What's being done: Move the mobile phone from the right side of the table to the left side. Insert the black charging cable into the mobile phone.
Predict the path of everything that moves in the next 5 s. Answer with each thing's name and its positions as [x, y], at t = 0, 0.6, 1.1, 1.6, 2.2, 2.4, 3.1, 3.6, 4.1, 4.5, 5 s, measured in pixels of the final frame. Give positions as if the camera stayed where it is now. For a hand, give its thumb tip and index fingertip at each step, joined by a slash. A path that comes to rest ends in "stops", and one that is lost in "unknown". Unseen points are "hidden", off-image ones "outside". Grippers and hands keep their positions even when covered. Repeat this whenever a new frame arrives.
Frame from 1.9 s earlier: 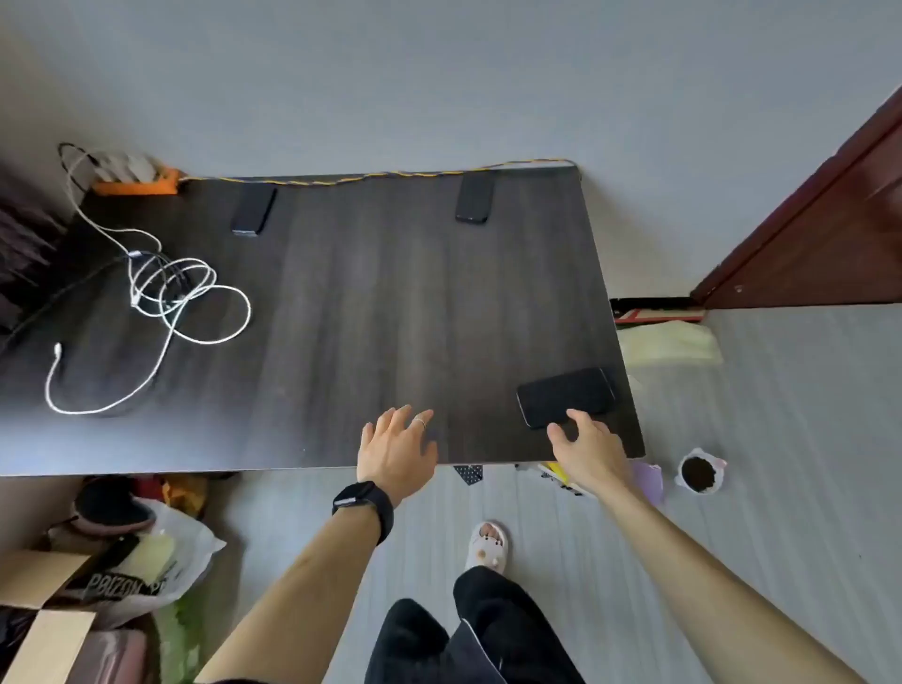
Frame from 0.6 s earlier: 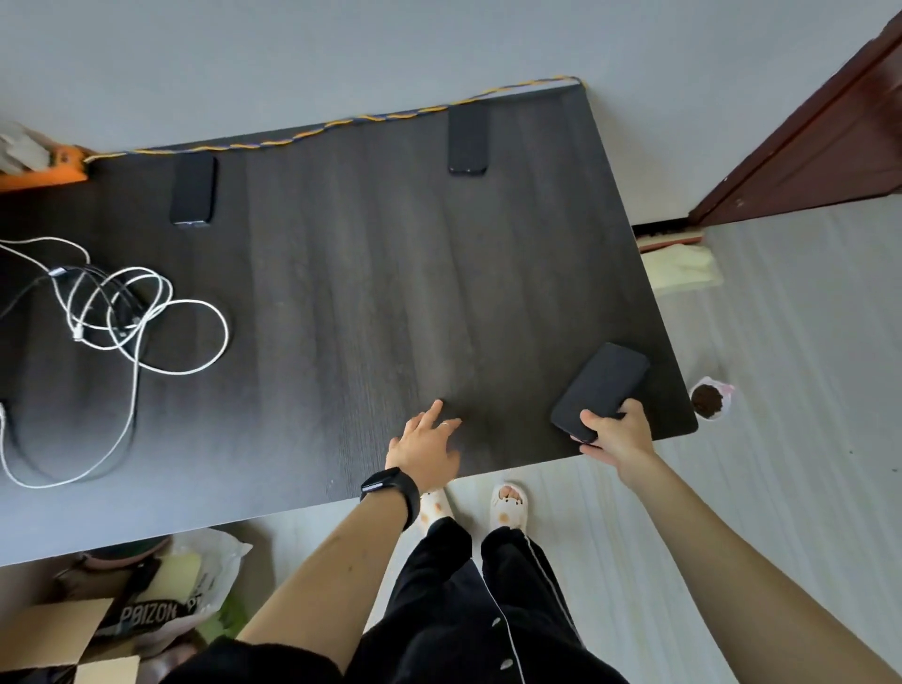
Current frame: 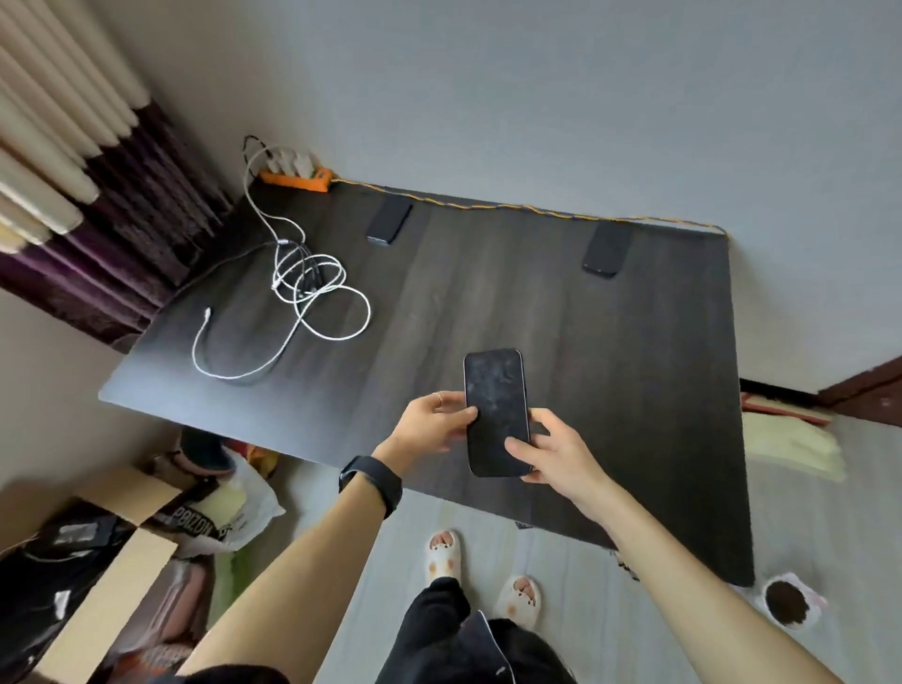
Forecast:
large black phone with silver rim: [496, 412] [282, 399] [142, 398] [129, 376] [184, 359] [186, 359] [178, 361] stops
black multi-head charging cable: [279, 243] [279, 243] [279, 243] [279, 243] [279, 243] [279, 243] [274, 249] [216, 227] [181, 245] [171, 261] [168, 273]
left hand: [474, 409]/[470, 404] [261, 403]/[262, 398] [126, 394]/[125, 388] [119, 369]/[114, 367] [167, 357]/[163, 352] [176, 336]/[176, 331] [250, 248]/[258, 249] [185, 233]/[190, 229] [152, 167]/[168, 171] [154, 182]/[159, 174] [142, 187]/[153, 187]
right hand: [507, 439]/[512, 420] [307, 413]/[306, 408] [176, 406]/[179, 402] [227, 384]/[227, 370] [291, 371]/[319, 334] [263, 369]/[298, 332] [261, 325]/[284, 318] [251, 191]/[233, 187] [176, 187]/[174, 183] [163, 198]/[169, 210] [169, 210]/[171, 223]

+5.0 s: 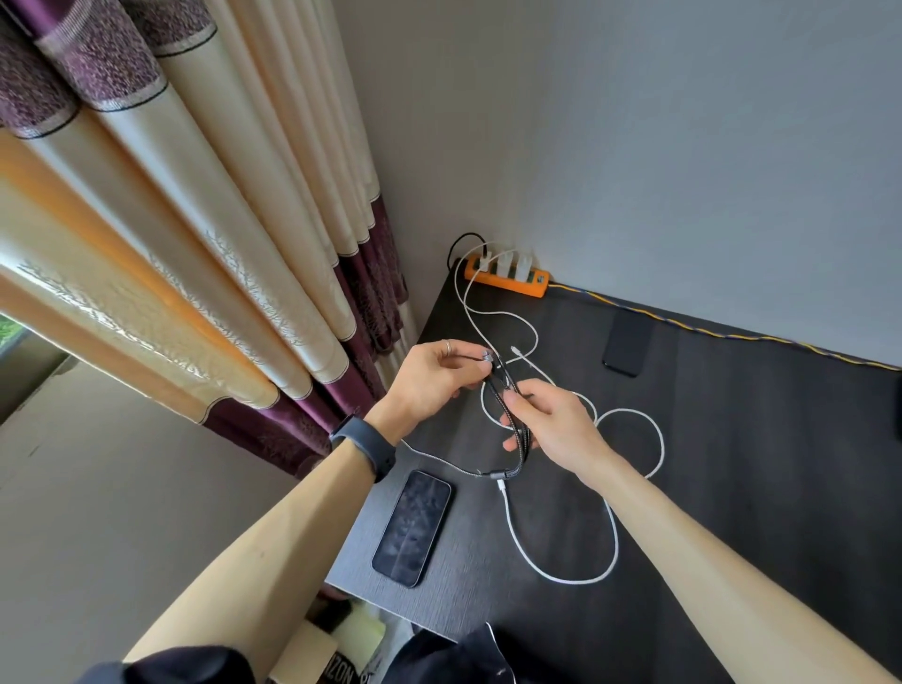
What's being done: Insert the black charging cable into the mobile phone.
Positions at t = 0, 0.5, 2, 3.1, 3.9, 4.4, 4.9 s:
large black phone with silver rim: [413, 527] [413, 527] [389, 508] [418, 469] [414, 462] [377, 499] [406, 512]
black multi-head charging cable: [499, 474] [517, 453] [440, 605] [407, 618] [403, 639] [291, 591] [353, 633]
left hand: [487, 364]/[487, 357] [486, 368]/[486, 355] [404, 498]/[393, 520] [395, 482]/[404, 471] [391, 480]/[375, 438] [351, 495]/[383, 449] [385, 519]/[391, 473]
right hand: [510, 392]/[505, 405] [520, 390]/[509, 381] [469, 520]/[475, 530] [431, 531]/[429, 534] [427, 537]/[422, 552] [443, 582]/[454, 578] [478, 611]/[492, 556]

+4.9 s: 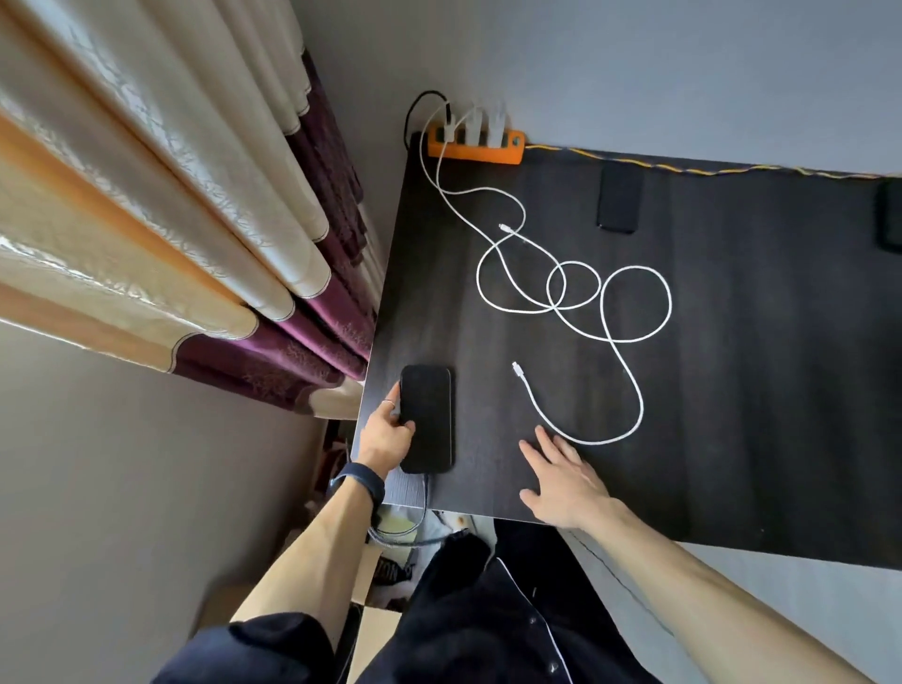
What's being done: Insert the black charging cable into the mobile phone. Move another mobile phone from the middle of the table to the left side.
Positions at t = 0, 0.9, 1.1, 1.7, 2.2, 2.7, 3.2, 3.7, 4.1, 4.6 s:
large black phone with silver rim: [426, 419] [400, 408] [399, 409] [385, 403] stops
black phone: [619, 197] [619, 197] [619, 197] [619, 197] [619, 197] [624, 195] [707, 249] [617, 323] [537, 327] [459, 298]
left hand: [410, 429]/[402, 384] [423, 446]/[387, 399] [425, 448]/[386, 402] [624, 337]/[616, 297] [661, 246]/[632, 213] [647, 234]/[627, 211] [723, 258]/[709, 258] [617, 333]/[595, 310] [526, 318]/[525, 306] [450, 293]/[438, 289]
right hand: [524, 488]/[525, 438] [528, 492]/[523, 438] [530, 492]/[523, 438] [701, 369]/[692, 363] [737, 324]/[750, 287] [722, 332]/[736, 295] [753, 250]/[729, 286] [652, 308]/[647, 280] [579, 293]/[572, 277] [547, 242]/[552, 230]

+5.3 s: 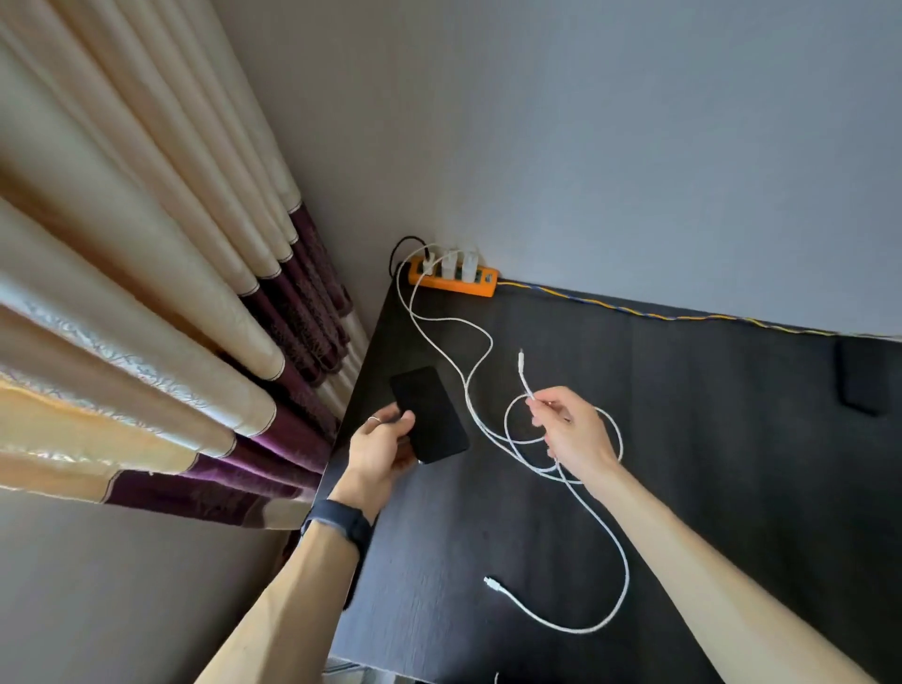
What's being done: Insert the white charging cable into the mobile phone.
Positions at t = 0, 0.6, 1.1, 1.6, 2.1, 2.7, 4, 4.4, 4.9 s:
black phone: [428, 415] [479, 508] [496, 545] [493, 528] [513, 535] [504, 542] [488, 543] [475, 536] [405, 586]
white charging cable: [486, 427] [547, 596] [563, 616] [531, 598] [527, 628] [518, 648] [510, 658] [514, 634] [434, 500]
left hand: [414, 418]/[409, 404] [466, 539]/[469, 511] [490, 587]/[492, 572] [480, 567]/[483, 555] [495, 569]/[504, 545] [492, 582]/[496, 559] [479, 592]/[453, 543] [460, 583]/[442, 528] [379, 609]/[377, 553]
right hand: [534, 402]/[530, 406] [605, 605]/[587, 596] [617, 648]/[602, 666] [567, 657]/[567, 665] [574, 636]/[556, 660] [577, 648]/outside [562, 662]/outside [544, 626]/[529, 669] [485, 600]/[477, 592]

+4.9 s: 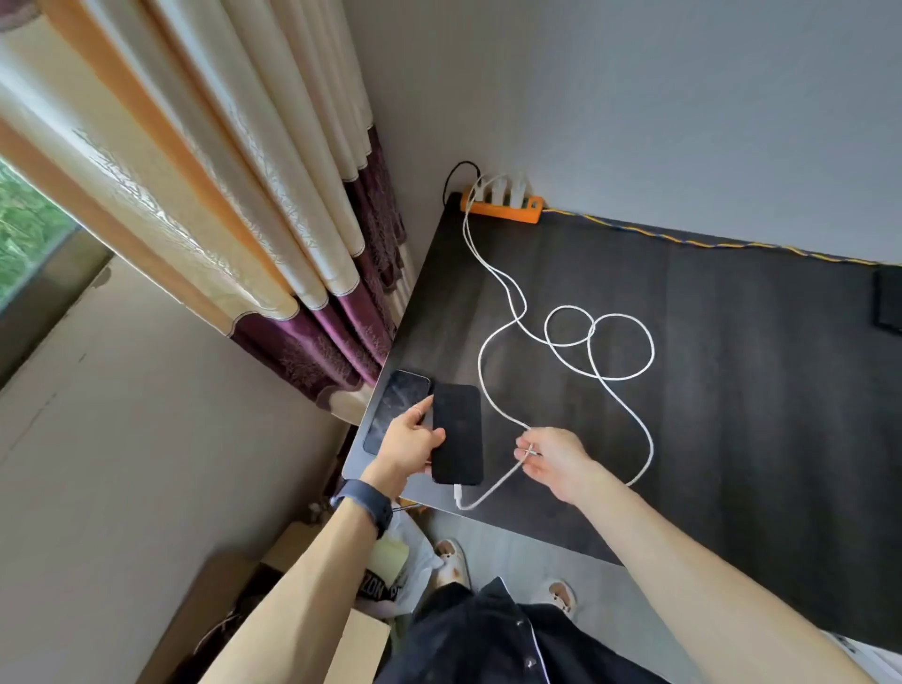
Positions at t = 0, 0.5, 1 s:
left hand: [439, 434]/[436, 399] [425, 438]/[430, 403] [460, 456]/[436, 409]
right hand: [525, 441]/[518, 437] [496, 477]/[492, 461] [492, 484]/[500, 452]

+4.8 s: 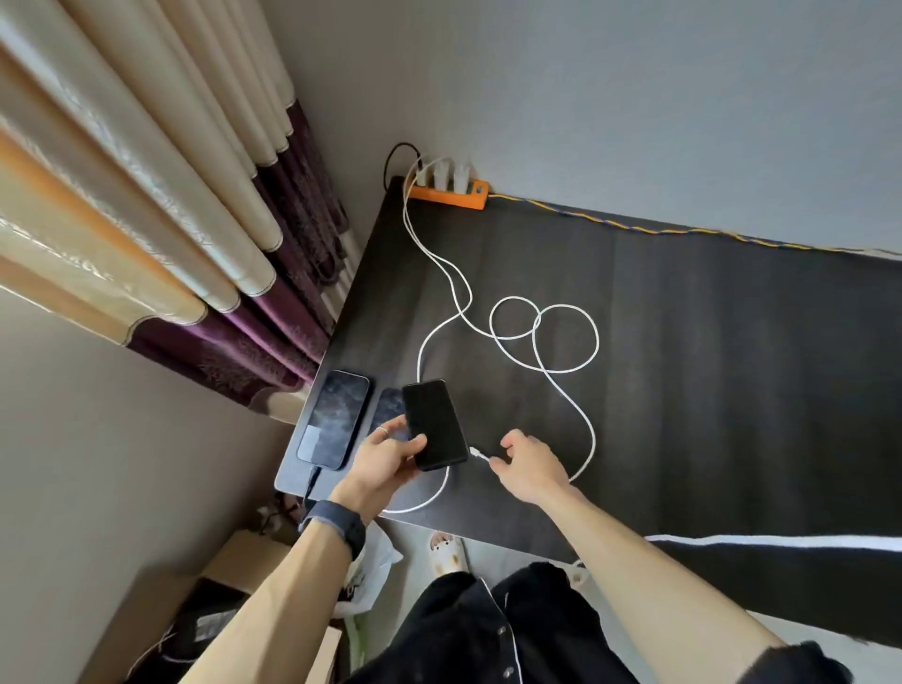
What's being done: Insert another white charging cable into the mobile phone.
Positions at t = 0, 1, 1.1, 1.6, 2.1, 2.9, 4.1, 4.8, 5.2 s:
black phone: [434, 423] [578, 260] [621, 218] [758, 99] [798, 100] [755, 131] [520, 440] [475, 461] [471, 446]
white charging cable: [537, 333] [594, 363] [609, 355] [666, 316] [684, 337] [645, 390] [538, 339] [494, 358] [494, 358]
left hand: [424, 447]/[420, 424] [578, 271]/[587, 249] [621, 229]/[633, 208] [774, 112]/[783, 93] [817, 115]/[825, 99] [775, 168]/[743, 121] [505, 463]/[501, 433] [482, 478]/[452, 435] [488, 481]/[462, 435]
right hand: [491, 457]/[503, 446] [682, 243]/[669, 252] [710, 226]/[697, 238] [869, 140]/[842, 166] outside/[874, 188] [828, 223]/[797, 263] [704, 434]/[699, 414] [586, 483]/[588, 437] [560, 477]/[554, 428]

